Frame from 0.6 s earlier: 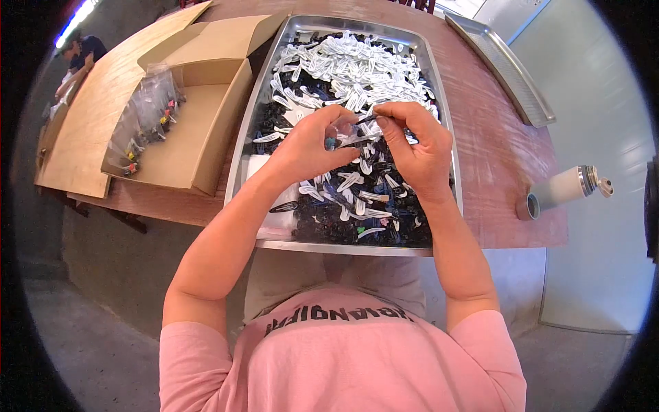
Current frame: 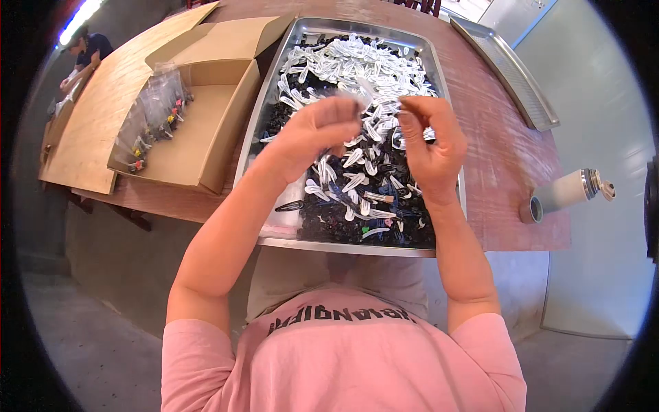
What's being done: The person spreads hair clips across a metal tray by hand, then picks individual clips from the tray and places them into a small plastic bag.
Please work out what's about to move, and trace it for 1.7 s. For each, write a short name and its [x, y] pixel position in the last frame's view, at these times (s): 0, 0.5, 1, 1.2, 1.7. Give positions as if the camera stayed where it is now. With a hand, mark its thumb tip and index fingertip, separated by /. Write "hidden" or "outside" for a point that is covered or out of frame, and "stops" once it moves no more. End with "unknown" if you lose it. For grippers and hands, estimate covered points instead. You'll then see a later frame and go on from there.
small clear plastic bag of hair clips: [350, 105] [348, 135] [365, 120] [364, 123] [367, 127]
left hand: [359, 134]/[360, 114] [337, 98]/[363, 98] [350, 111]/[359, 100] [357, 129]/[359, 110] [361, 130]/[361, 118]
right hand: [399, 113]/[401, 103] [345, 166]/[354, 117] [372, 131]/[369, 121] [375, 127]/[370, 120] [377, 122]/[374, 121]

